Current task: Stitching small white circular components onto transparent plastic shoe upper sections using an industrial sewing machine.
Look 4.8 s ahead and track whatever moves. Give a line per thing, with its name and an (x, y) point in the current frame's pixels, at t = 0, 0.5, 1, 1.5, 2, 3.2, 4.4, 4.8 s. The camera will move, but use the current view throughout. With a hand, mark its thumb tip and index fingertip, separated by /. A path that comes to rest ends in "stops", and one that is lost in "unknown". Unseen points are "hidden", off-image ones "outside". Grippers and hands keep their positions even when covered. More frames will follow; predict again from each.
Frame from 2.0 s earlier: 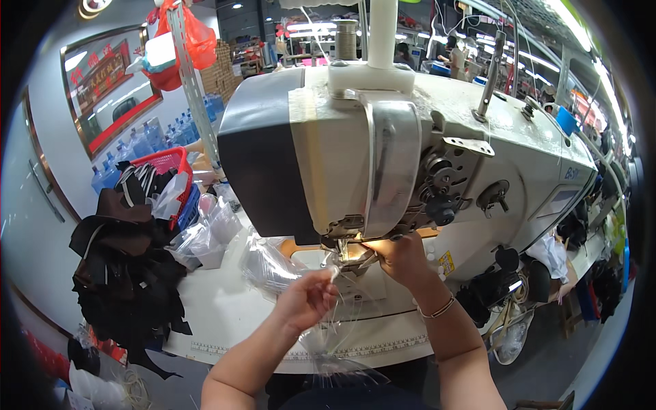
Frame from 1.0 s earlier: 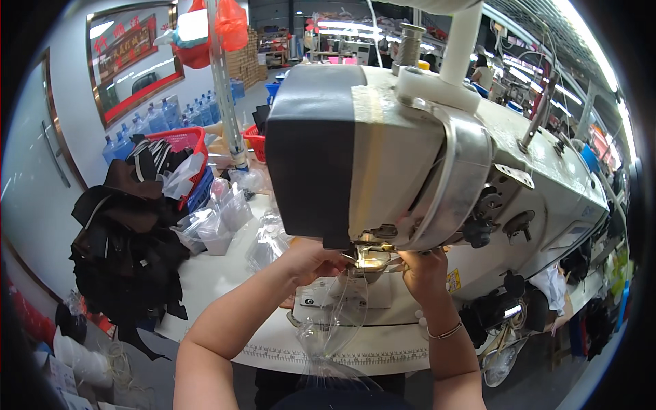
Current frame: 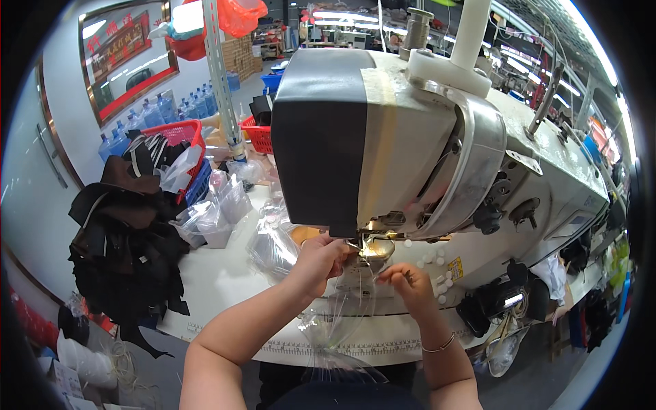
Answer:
metal thread snips: hidden (425, 256) (387, 303) (400, 276) (403, 283) (414, 265) (366, 298) (384, 278)
left hand: (348, 247)/(349, 249) (347, 247)/(346, 249) (352, 248)/(352, 252) (358, 280)/(354, 285) (351, 243)/(353, 244) (357, 258)/(355, 276) (351, 249)/(350, 246) (351, 250)/(344, 248)
right hand: (389, 274)/(387, 279) (413, 249)/(414, 248) (385, 283)/(379, 271) (402, 255)/(392, 247) (402, 258)/(398, 247) (395, 263)/(396, 270) (381, 282)/(373, 265) (388, 266)/(379, 250)

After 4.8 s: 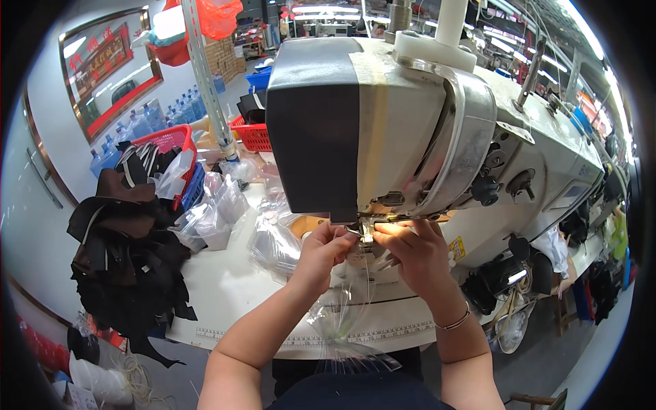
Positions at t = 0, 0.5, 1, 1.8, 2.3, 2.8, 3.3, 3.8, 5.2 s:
metal thread snips: (388, 262) (420, 252) (427, 238) (435, 257) (287, 291) (454, 318) (315, 317) (322, 318) (403, 294)
clear plastic strip with white disc: (365, 241) (359, 243) (359, 245) (296, 218) (276, 300) (276, 317) (300, 323) (296, 325) (265, 212)
left hand: (353, 237)/(346, 236) (346, 236)/(348, 232) (351, 240)/(348, 244) (292, 220)/(291, 217) (277, 301)/(269, 286) (294, 315)/(299, 314) (301, 329)/(307, 331) (298, 327)/(303, 333) (268, 212)/(256, 199)
right hand: (392, 250)/(381, 235) (400, 237)/(408, 231) (406, 239)/(407, 242) (429, 265)/(428, 251) (299, 300)/(295, 281) (466, 339)/(470, 288) (325, 328)/(324, 312) (327, 327)/(324, 313) (403, 300)/(403, 292)

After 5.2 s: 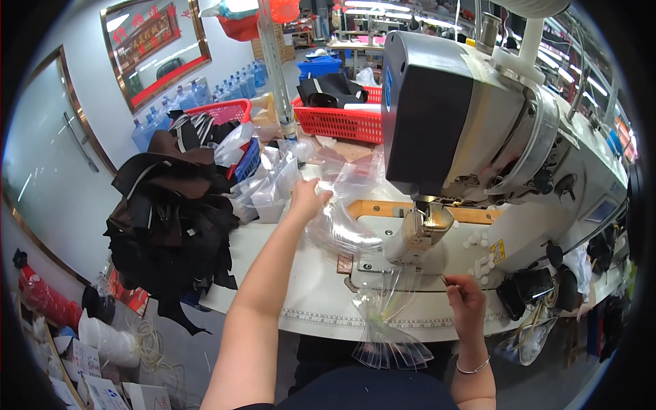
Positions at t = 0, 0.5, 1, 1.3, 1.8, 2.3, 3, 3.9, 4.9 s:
metal thread snips: (448, 283) (464, 287) (459, 258) (455, 245) (473, 284) (454, 293) (489, 301) (426, 286) (444, 271)
clear plastic strip: hidden hidden hidden hidden hidden hidden hidden (393, 301) (410, 297)
small white disc: hidden hidden hidden hidden (451, 282) (434, 293) hidden hidden hidden
left hand: (326, 191)/(315, 178) (332, 177)/(332, 175) (354, 205)/(340, 185) (379, 249)/(380, 238) (447, 292)/(452, 282) (430, 301)/(433, 293) (475, 281)/(475, 275) (375, 294)/(375, 284) (407, 289)/(414, 272)
right hand: (448, 289)/(449, 282) (466, 291)/(464, 285) (489, 277)/(489, 279) (465, 248)/(465, 247) (453, 289)/(451, 283) (436, 299)/(436, 295) (482, 293)/(483, 290) (415, 285)/(419, 283) (427, 276)/(418, 279)

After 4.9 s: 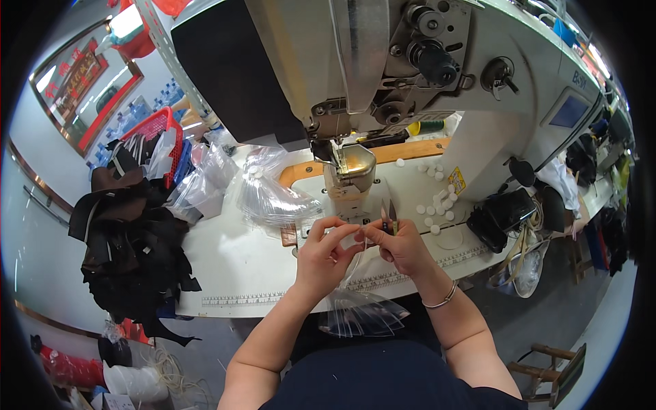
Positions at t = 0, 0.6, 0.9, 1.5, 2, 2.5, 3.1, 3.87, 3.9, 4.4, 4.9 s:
metal thread snips: (390, 218) (388, 218) (386, 217) (351, 277) (338, 239) (365, 242) (381, 258) (360, 265) (360, 265) (365, 271) (363, 272)
clear plastic strip: (358, 256) (356, 261) (281, 353) (323, 260) (296, 222) (309, 269) (353, 281) (334, 285) stops
left hand: (355, 249)/(354, 229) (345, 262)/(348, 260) (256, 383)/(227, 384) (324, 241)/(318, 227) (245, 205)/(213, 172) (277, 277)/(282, 264) (341, 285)/(344, 277) (323, 281)/(326, 275) (323, 282)/(326, 276) (324, 287)/(325, 282) (325, 288)/(322, 284)
right hand: (370, 229)/(363, 234) (368, 226)/(365, 230) (370, 225)/(371, 229) (326, 311)/(327, 280) (309, 263)/(314, 258) (349, 260)/(342, 254) (360, 279)/(365, 274) (343, 285)/(342, 274) stops

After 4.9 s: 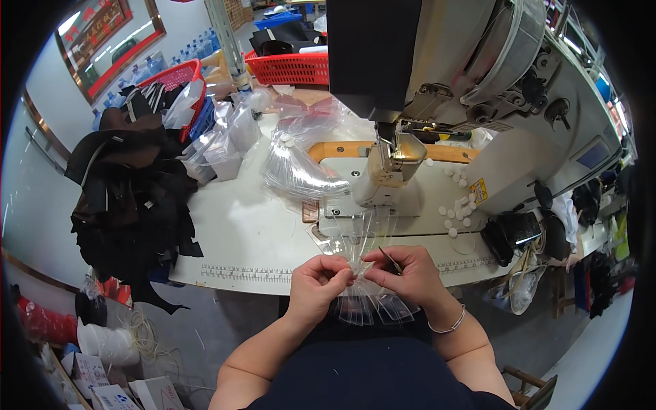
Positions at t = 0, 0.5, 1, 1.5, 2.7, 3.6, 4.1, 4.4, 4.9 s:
metal thread snips: (392, 260) (387, 260) (385, 258) (382, 260) (429, 160) (442, 159) (440, 171) (465, 161) (454, 172)
clear plastic strip: (358, 274) (355, 271) (351, 270) (353, 270) (388, 172) stops
left hand: (348, 272)/(345, 267) (348, 268)/(332, 258) (343, 269)/(326, 259) (347, 268)/(336, 254) (375, 156)/(377, 159) (368, 155)/(373, 154) (368, 152)/(371, 160) (373, 156)/(371, 163) (375, 159)/(371, 163)
right hand: (370, 276)/(366, 262) (368, 275)/(364, 260) (365, 275)/(361, 260) (359, 273)/(364, 272) (434, 154)/(427, 144) (432, 156)/(432, 149) (421, 169)/(425, 166) (446, 166)/(444, 161) (441, 146)/(439, 142)

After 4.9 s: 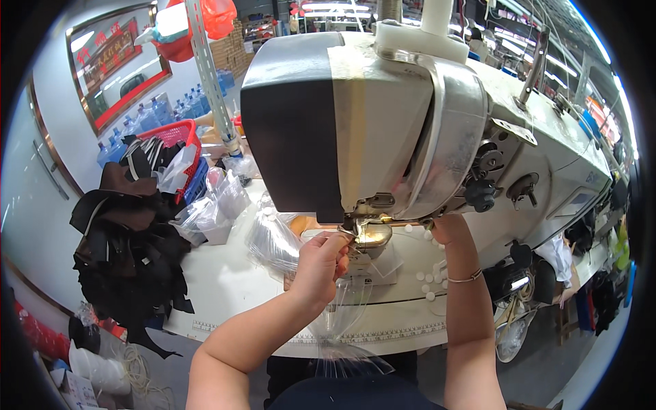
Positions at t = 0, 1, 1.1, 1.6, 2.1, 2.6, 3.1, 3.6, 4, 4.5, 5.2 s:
metal thread snips: (423, 244) (392, 273) (384, 273) (384, 251) (379, 283) (411, 259) (415, 245) (369, 296) (384, 286) (393, 267) (409, 259)
left hand: (344, 237)/(340, 242) (350, 229)/(353, 226) (345, 228)/(352, 224) (341, 235)/(343, 238) (341, 235)/(345, 236) (348, 239)/(346, 242) (321, 253)/(323, 257) (350, 234)/(345, 210) (342, 238)/(346, 218) (343, 239)/(348, 228) (343, 237)/(343, 239)
right hand: (417, 212)/(415, 207) (399, 253)/(387, 241) (393, 253)/(383, 239) (394, 239)/(380, 228) (358, 277)/(364, 281) (391, 256)/(389, 267) (401, 228)/(408, 237) (368, 274)/(371, 259) (396, 260)/(387, 246) (398, 247)/(392, 234) (386, 254)/(391, 254)

